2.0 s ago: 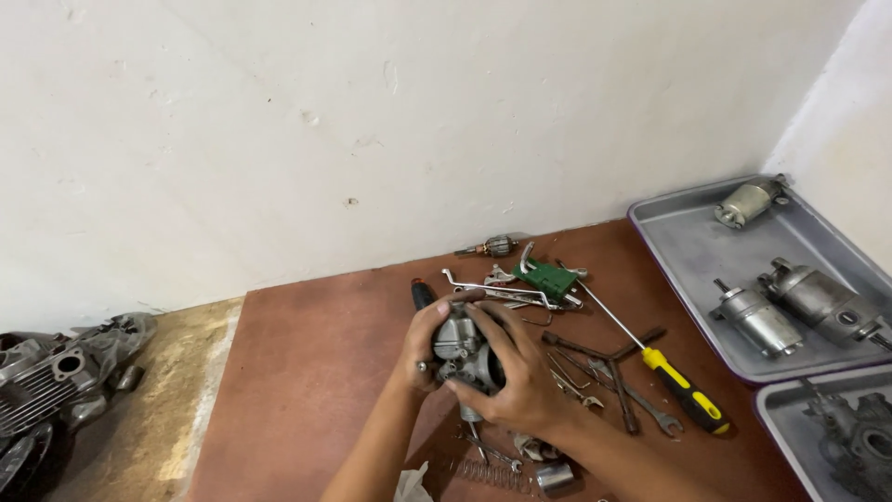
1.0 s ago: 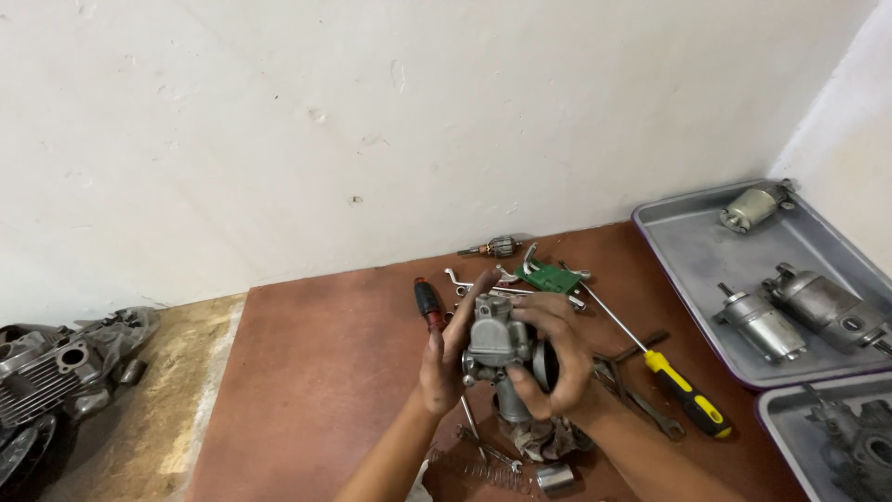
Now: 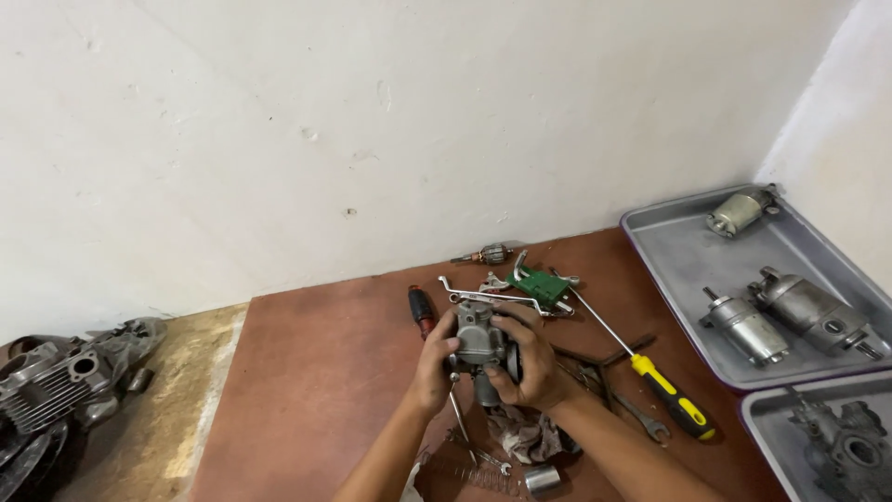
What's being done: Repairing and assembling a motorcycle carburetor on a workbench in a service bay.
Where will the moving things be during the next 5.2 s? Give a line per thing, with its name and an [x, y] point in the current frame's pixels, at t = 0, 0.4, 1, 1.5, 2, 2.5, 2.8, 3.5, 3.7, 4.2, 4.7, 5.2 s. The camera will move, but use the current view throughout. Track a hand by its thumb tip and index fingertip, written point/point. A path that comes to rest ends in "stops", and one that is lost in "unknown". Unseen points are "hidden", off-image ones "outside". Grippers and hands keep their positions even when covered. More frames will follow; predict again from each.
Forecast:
grey metal motorcycle carburetor: [481, 347] [461, 348] [456, 346] [462, 346] [465, 346] [473, 354] [477, 358] [479, 363] [480, 365] [483, 361] [488, 362] [489, 369]
left hand: [459, 344]/[480, 307] [435, 352]/[443, 314] [453, 375]/[436, 322] [464, 374]/[445, 314] [462, 359]/[441, 316] [483, 371]/[441, 313] [498, 389]/[470, 326] [473, 381]/[468, 316] [456, 378]/[465, 321] [471, 382]/[472, 322] [464, 378]/[467, 327] [448, 353]/[454, 337]
right hand: [486, 363]/[495, 318] [474, 363]/[470, 320] [478, 362]/[464, 316] [475, 351]/[466, 317] [478, 354]/[467, 320] [474, 357]/[468, 324] [480, 353]/[472, 327] [484, 362]/[471, 337] [487, 361]/[473, 338] [488, 360]/[473, 336] [450, 318]/[439, 306] [453, 352]/[444, 338]

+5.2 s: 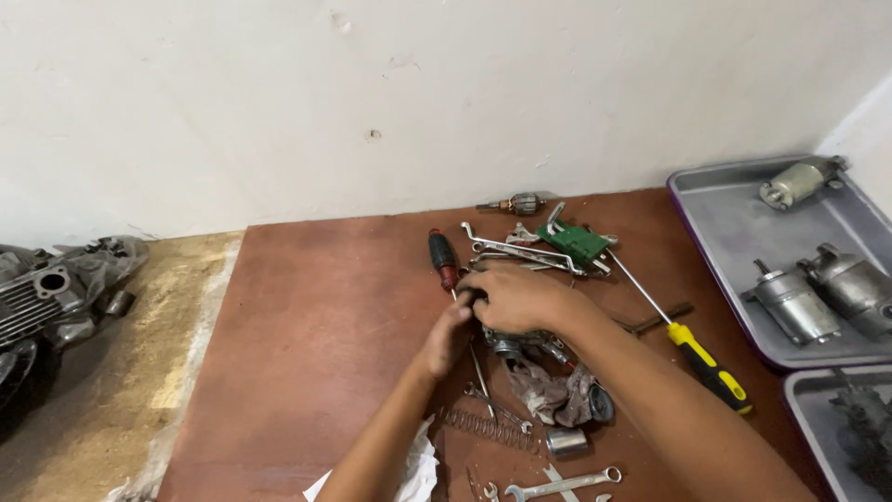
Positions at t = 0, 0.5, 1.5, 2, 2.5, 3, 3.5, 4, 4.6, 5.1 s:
grey metal motorcycle carburetor: [510, 329] [518, 335] [503, 315] [499, 319] stops
left hand: [466, 307]/[469, 292] [435, 279]/[461, 268] [507, 354]/[473, 264] [507, 349]/[478, 288] [507, 350]/[477, 283] [505, 349]/[474, 283] [501, 349]/[472, 286] [492, 347]/[460, 267] [531, 346]/[451, 272] [524, 343]/[464, 285]
right hand: [479, 307]/[467, 291] [501, 328]/[489, 323] [534, 316]/[499, 285] [521, 319]/[495, 284] [523, 313]/[492, 262] [518, 311]/[497, 264] [514, 311]/[499, 273] [520, 308]/[507, 270] [518, 305]/[512, 269] [518, 308]/[492, 287]

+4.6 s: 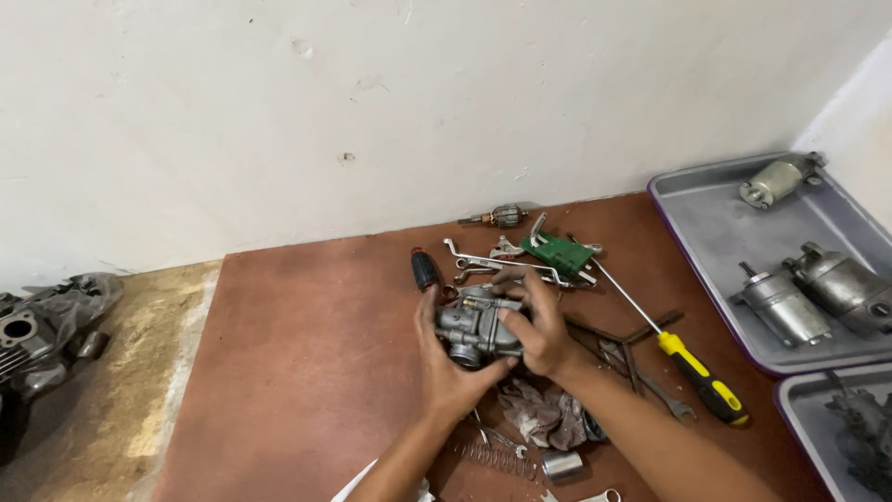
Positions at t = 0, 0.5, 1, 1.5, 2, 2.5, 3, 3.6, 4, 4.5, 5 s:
grey metal motorcycle carburetor: [479, 328] [478, 330] [483, 326] [479, 338] [480, 345] [484, 339] [489, 338] [506, 314] [502, 313] [494, 309] [490, 317]
left hand: [516, 359]/[432, 287] [510, 355]/[446, 300] [504, 352]/[453, 305] [501, 354]/[440, 291] [511, 361]/[449, 284] [510, 351]/[447, 287] [508, 359]/[448, 279] [528, 375]/[450, 284] [541, 365]/[460, 293] [526, 339]/[461, 289] [511, 354]/[461, 313]
right hand: [501, 318]/[494, 281] [501, 321]/[474, 300] [500, 304]/[472, 291] [496, 318]/[464, 313] [493, 320]/[449, 321] [511, 299]/[486, 318] [502, 295]/[491, 313] [540, 264]/[523, 282] [538, 271]/[518, 283] [534, 296]/[513, 296] [530, 309]/[510, 310]

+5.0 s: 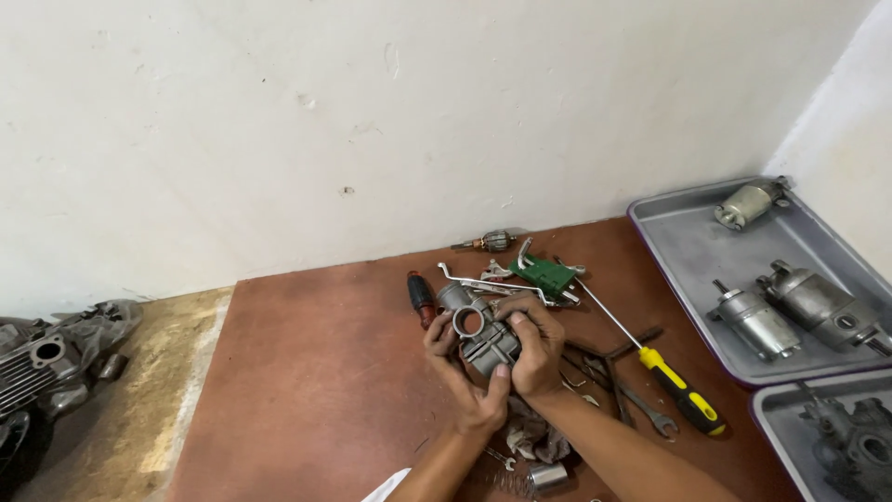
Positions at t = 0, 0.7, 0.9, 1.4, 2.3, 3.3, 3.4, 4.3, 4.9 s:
grey metal motorcycle carburetor: [479, 332] [496, 322] [497, 319] [497, 313] [476, 306] [457, 332] [457, 334] [483, 371] [475, 348]
left hand: [501, 367]/[452, 328] [529, 370]/[453, 316] [533, 364]/[453, 310] [528, 359]/[480, 315] [481, 326]/[460, 306] [406, 300]/[450, 307] [411, 298]/[453, 307] [460, 310]/[482, 336] [454, 322]/[478, 324]
right hand: [517, 323]/[498, 324] [545, 297]/[517, 298] [549, 291]/[521, 293] [523, 302]/[511, 288] [519, 288]/[489, 271] [481, 336]/[462, 304] [479, 342]/[458, 308] [490, 382]/[458, 346] [479, 360]/[458, 330]

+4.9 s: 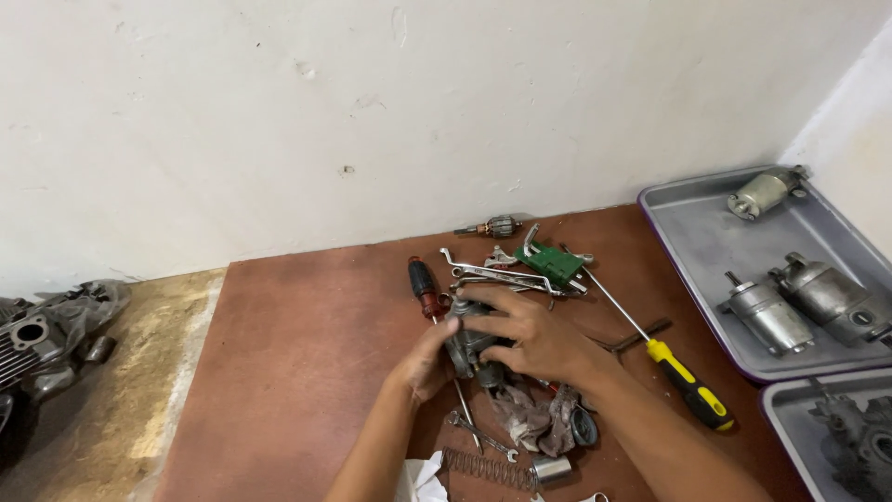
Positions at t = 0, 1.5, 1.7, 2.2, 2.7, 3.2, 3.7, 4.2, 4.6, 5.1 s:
grey metal motorcycle carburetor: [474, 343] [477, 329] [479, 328] [483, 321] [490, 318] [491, 323] [489, 325] [493, 328] [508, 330] [509, 328]
left hand: [452, 316]/[476, 317] [421, 285]/[459, 304] [427, 290]/[456, 306] [450, 287]/[471, 303] [441, 282]/[479, 301] [474, 308]/[478, 311] [469, 318]/[473, 322] [471, 323]/[477, 325] [459, 307]/[481, 315] [501, 379]/[482, 308]
right hand: [478, 356]/[457, 325] [502, 333]/[476, 293] [506, 330]/[477, 290] [521, 319]/[482, 280] [501, 304]/[491, 276] [498, 313]/[488, 285] [498, 319]/[487, 294] [485, 322]/[476, 290] [508, 321]/[490, 291] [514, 312]/[493, 295]

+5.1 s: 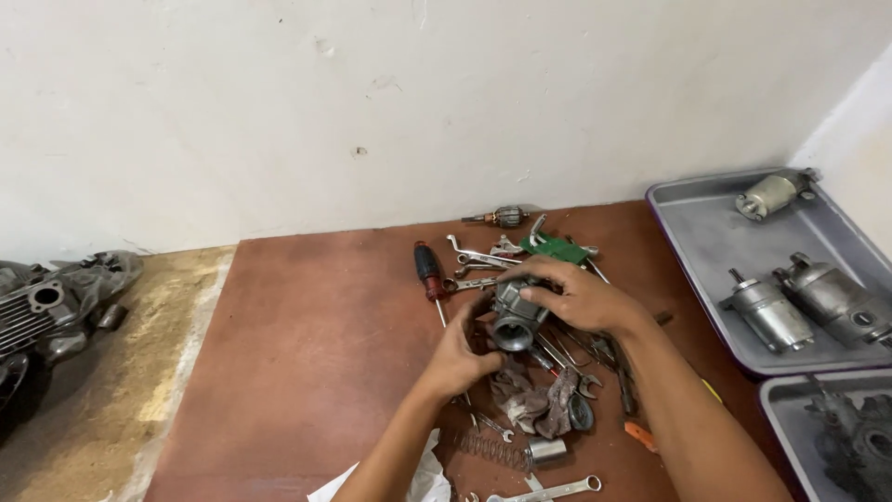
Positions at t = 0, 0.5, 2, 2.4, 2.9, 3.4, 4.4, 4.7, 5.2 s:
grey metal motorcycle carburetor: [517, 312] [516, 315] [521, 312] [501, 319] [500, 326] [499, 325] [501, 317] [504, 316] [510, 320]
left hand: [506, 362]/[491, 292] [527, 365]/[498, 299] [534, 363]/[495, 297] [539, 354]/[488, 296] [531, 348]/[495, 298] [522, 356]/[497, 304] [533, 357]/[496, 284] [528, 349]/[500, 291] [529, 350]/[511, 298]
right hand: [523, 296]/[503, 279] [523, 304]/[501, 281] [526, 308]/[504, 250] [496, 325]/[501, 290] [511, 304]/[494, 298] [517, 307]/[507, 297] [518, 307]/[515, 305] [518, 305]/[516, 302] [522, 309]/[512, 288]

